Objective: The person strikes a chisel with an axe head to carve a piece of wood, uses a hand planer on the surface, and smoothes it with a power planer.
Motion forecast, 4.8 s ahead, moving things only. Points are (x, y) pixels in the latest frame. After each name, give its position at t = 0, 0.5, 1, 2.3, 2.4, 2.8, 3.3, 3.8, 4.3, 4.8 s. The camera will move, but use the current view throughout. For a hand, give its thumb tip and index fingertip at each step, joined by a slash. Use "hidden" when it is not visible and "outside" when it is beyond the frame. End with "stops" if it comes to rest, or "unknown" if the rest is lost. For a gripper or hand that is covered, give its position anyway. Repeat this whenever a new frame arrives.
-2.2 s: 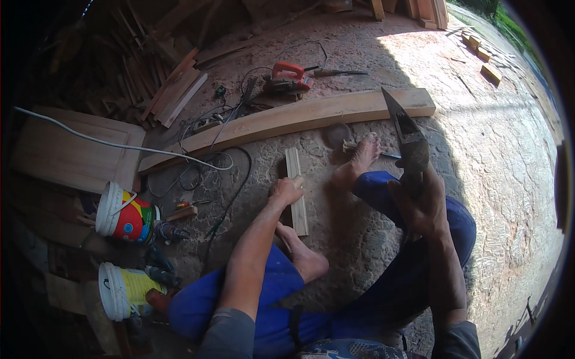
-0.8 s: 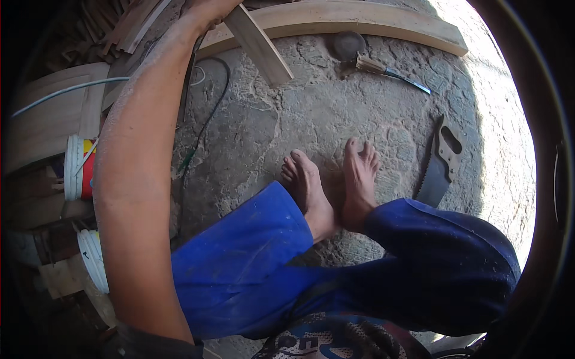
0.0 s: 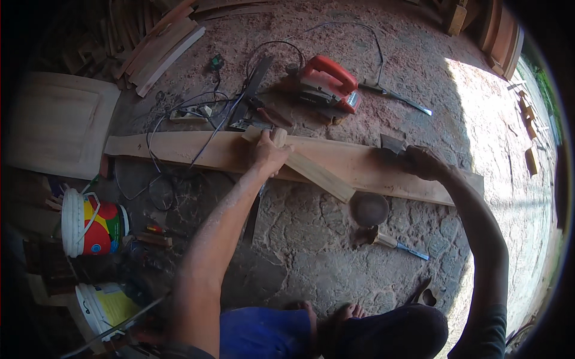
axe with wooden handle: (402, 152) (422, 158) (434, 99) (392, 76) (391, 77) (392, 80) (399, 80) (381, 30) outside outside
short grooved piece of wood: (305, 167) (305, 169) (300, 170) (326, 146) stops
chisel with thick wooden handle: (279, 138) (290, 155) (282, 159) (249, 86) (255, 76) (269, 70) (269, 64) (285, 67) (285, 81) (283, 83)
left hand: (293, 148)/(272, 133) (302, 165)/(280, 145) (295, 167)/(272, 148) (269, 96)/(239, 75) (277, 86)/(250, 66) (289, 80)/(277, 63) (294, 60)/(277, 56) (307, 66)/(298, 66) (303, 76)/(292, 80) (302, 77)/(285, 77)
right hand: (403, 171)/(405, 158) (427, 171)/(431, 159) (439, 110)/(446, 107) (401, 88)/(400, 80) (401, 89)/(398, 79) (402, 91)/(401, 84) (405, 92)/(406, 87) (388, 39)/(389, 35) outside (368, 8)/(360, 6)

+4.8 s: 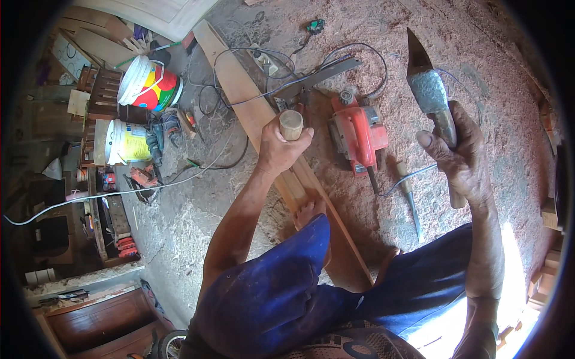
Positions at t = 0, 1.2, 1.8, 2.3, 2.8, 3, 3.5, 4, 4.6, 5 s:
axe with wooden handle: (438, 109) (293, 138) (274, 140) (276, 142) (271, 152) (278, 149) (289, 119) (294, 112) (294, 118) (279, 136)
chisel with thick wooden handle: (291, 126) hidden hidden hidden hidden hidden hidden (290, 141) (288, 140) hidden
left hand: (309, 132)/(303, 118) (300, 142)/(297, 123) (296, 148)/(290, 131) (295, 155)/(285, 133) (287, 151)/(282, 138) (282, 149)/(282, 140) (291, 139)/(288, 124) (308, 143)/(304, 126) (302, 144)/(299, 119) (306, 152)/(298, 136)
right hand: (417, 138)/(430, 121) (339, 154)/(326, 130) (322, 159)/(312, 135) (315, 162)/(301, 136) (312, 167)/(301, 139) (314, 168)/(302, 142) (331, 153)/(320, 117) (333, 142)/(328, 113) (332, 147)/(327, 123) (329, 163)/(319, 135)

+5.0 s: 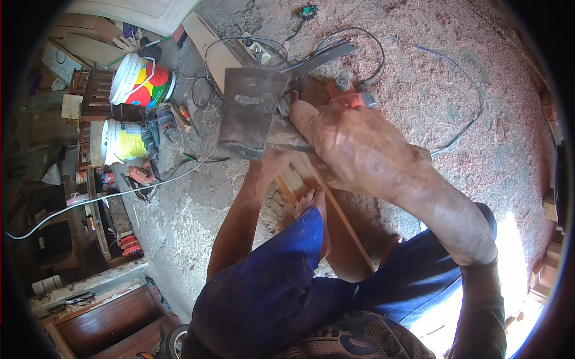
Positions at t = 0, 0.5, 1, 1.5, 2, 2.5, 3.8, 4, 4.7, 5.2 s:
axe with wooden handle: (271, 128) (281, 146) (265, 155) (299, 132) (320, 124) (321, 126) (299, 159) (274, 164) (289, 151) (303, 142)
left hand: (303, 142)/(294, 125) (294, 141)/(289, 124) (290, 158)/(287, 141) (292, 148)/(285, 133) (310, 139)/(304, 128) (311, 141)/(303, 126) (300, 162)/(293, 142) (297, 161)/(289, 141) (303, 153)/(298, 139) (315, 154)/(311, 143)
right hand: (326, 154)/(314, 125) (324, 167)/(309, 134) (314, 175)/(295, 136) (336, 167)/(331, 133) (354, 155)/(339, 116) (354, 156)/(340, 119) (338, 174)/(328, 153) (327, 178)/(317, 154) (330, 181)/(322, 147) (338, 171)/(330, 134)

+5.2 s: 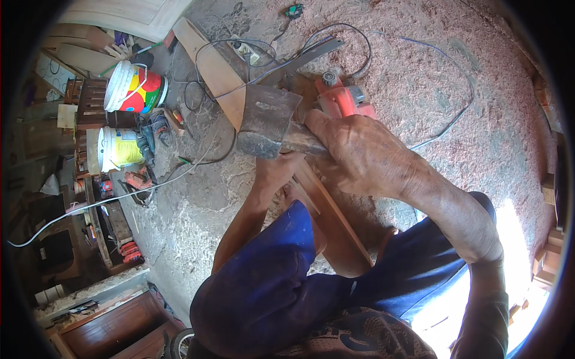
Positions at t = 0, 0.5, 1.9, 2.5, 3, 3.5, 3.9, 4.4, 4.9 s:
axe with wooden handle: (287, 135) (283, 138) (282, 166) (293, 140) (289, 157) (280, 184) (290, 162) (298, 148) (297, 149)
left hand: (303, 149)/(299, 138) (310, 150)/(301, 132) (295, 162)/(290, 152) (309, 155)/(304, 138) (307, 160)/(302, 150) (299, 169)/(296, 158) (303, 166)/(300, 154) (310, 161)/(310, 151) (318, 158)/(313, 147)
right hand: (324, 162)/(313, 126) (325, 164)/(314, 132) (324, 189)/(313, 159) (331, 167)/(327, 139) (330, 182)/(321, 147) (326, 187)/(310, 164) (329, 191)/(326, 161) (338, 177)/(332, 149) (337, 176)/(333, 150)

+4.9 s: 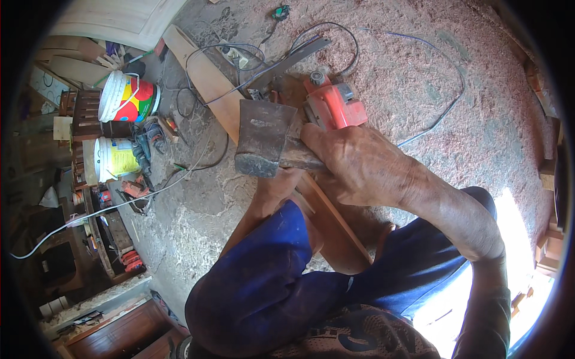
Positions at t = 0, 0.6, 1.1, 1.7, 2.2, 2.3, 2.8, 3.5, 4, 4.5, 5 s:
axe with wooden handle: (284, 149) (282, 188) (289, 167) (302, 129) (378, 77) (383, 67) (290, 113) (306, 164) (251, 176) (264, 182) (264, 182)
short grooved piece of wood: (303, 201) (303, 201) (303, 201) (303, 201) (269, 165) (270, 158) (160, 206) (152, 253) (196, 235) (202, 221) (197, 224)
chisel with thick wooden handle: hidden hidden (237, 157) (235, 131) (318, 63) (321, 57) (233, 116) (261, 181) (236, 192) (246, 156) (218, 183)
left hand: (308, 157)/(303, 147) (298, 163)/(289, 152) (267, 146)/(256, 139) (237, 118)/(235, 110) (278, 162)/(265, 160) (270, 155)/(265, 150) (169, 203)/(152, 192) (149, 253)/(147, 248) (192, 241)/(194, 239) (195, 228)/(200, 225) (193, 226)/(199, 231)
right hand: (325, 174)/(319, 147) (325, 193)/(302, 168) (327, 191)/(317, 159) (307, 153)/(302, 115) (353, 88)/(363, 79) (358, 80)/(369, 72) (265, 119)/(269, 104) (279, 179)/(274, 163) (246, 190)/(238, 183) (246, 156)/(250, 153) (224, 188)/(221, 181)

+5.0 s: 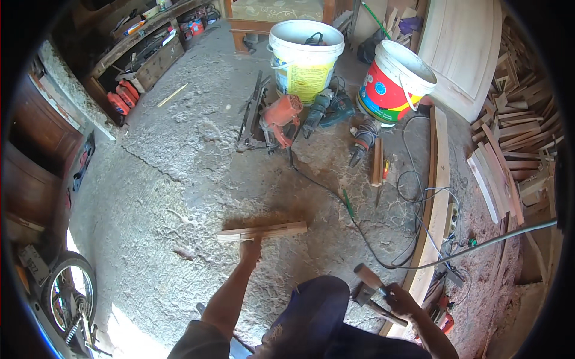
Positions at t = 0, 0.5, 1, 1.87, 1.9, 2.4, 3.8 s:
short grooved piece of wood: (262, 232) (270, 218) (244, 203) (251, 210) (252, 210) (251, 207) (254, 205)
chisel with thick wooden handle: (379, 285) (353, 221) (294, 188) (264, 199) (265, 200) (263, 196) (264, 195)
left hand: (262, 234)/(259, 243) (270, 228)/(263, 216) (248, 209)/(241, 197) (251, 212)/(242, 205) stops
right hand: (385, 299)/(386, 291) (343, 218)/(337, 204) (293, 207)/(296, 186) (271, 217)/(272, 199) (271, 216)/(272, 199) (269, 213)/(269, 194) (267, 210)/(268, 191)

